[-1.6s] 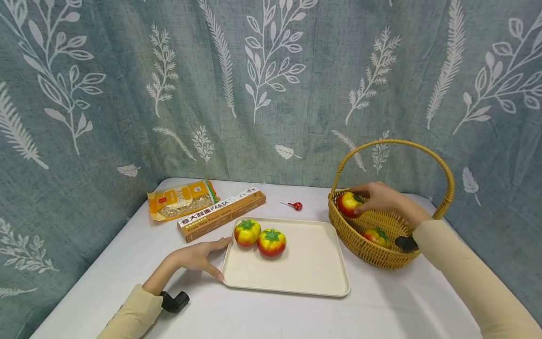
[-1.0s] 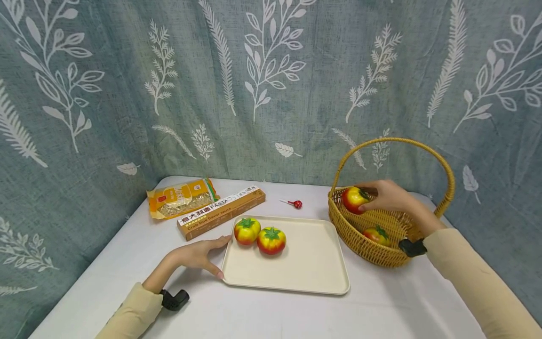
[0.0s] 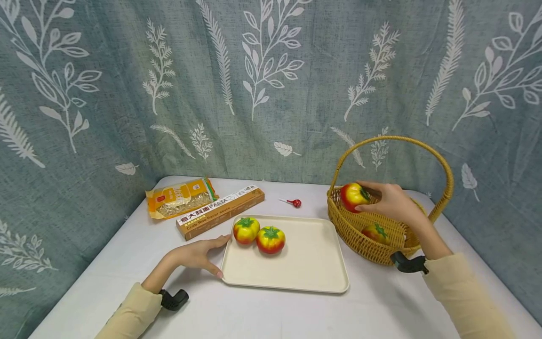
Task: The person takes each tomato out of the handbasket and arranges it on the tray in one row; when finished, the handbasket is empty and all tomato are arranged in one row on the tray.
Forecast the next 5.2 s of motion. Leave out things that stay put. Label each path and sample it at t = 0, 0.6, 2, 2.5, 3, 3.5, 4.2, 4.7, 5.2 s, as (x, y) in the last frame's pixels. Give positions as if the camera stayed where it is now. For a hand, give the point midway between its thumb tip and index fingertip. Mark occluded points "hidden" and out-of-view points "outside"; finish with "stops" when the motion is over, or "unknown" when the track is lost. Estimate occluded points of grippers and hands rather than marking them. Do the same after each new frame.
red and yellow tomato: (354, 197) (346, 198) (318, 211) (312, 219) (307, 228) (302, 239) stops
right hand: (359, 194) (352, 194) (325, 207) (318, 215) (312, 223) (307, 232) stops

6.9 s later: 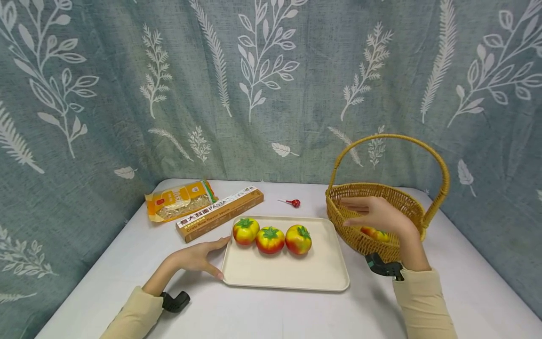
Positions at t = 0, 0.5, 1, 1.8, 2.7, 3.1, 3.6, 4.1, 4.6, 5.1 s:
red and yellow tomato: (374, 234) (374, 234) (374, 234) (374, 234) (371, 231) (371, 230) (371, 218) (363, 216) (351, 217) (341, 220)
right hand: (345, 209) (355, 211) (358, 214) (368, 223) (373, 228) (373, 226) (374, 213) (367, 211) (357, 213) (347, 217)

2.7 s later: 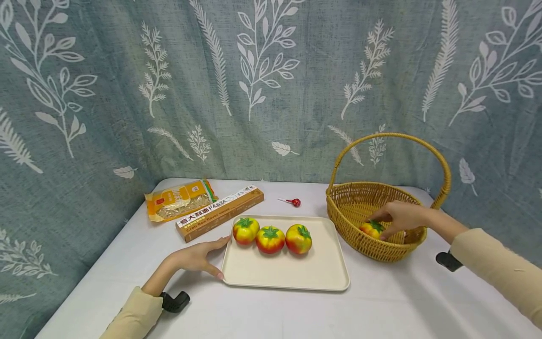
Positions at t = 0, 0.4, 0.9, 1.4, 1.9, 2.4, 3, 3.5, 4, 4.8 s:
red and yellow tomato: (372, 231) (371, 229) (371, 217) (363, 215) (352, 217) (341, 220) (329, 233) (326, 238) stops
right hand: (374, 227) (374, 225) (375, 213) (368, 211) (357, 212) (348, 217) (336, 228) (331, 232) stops

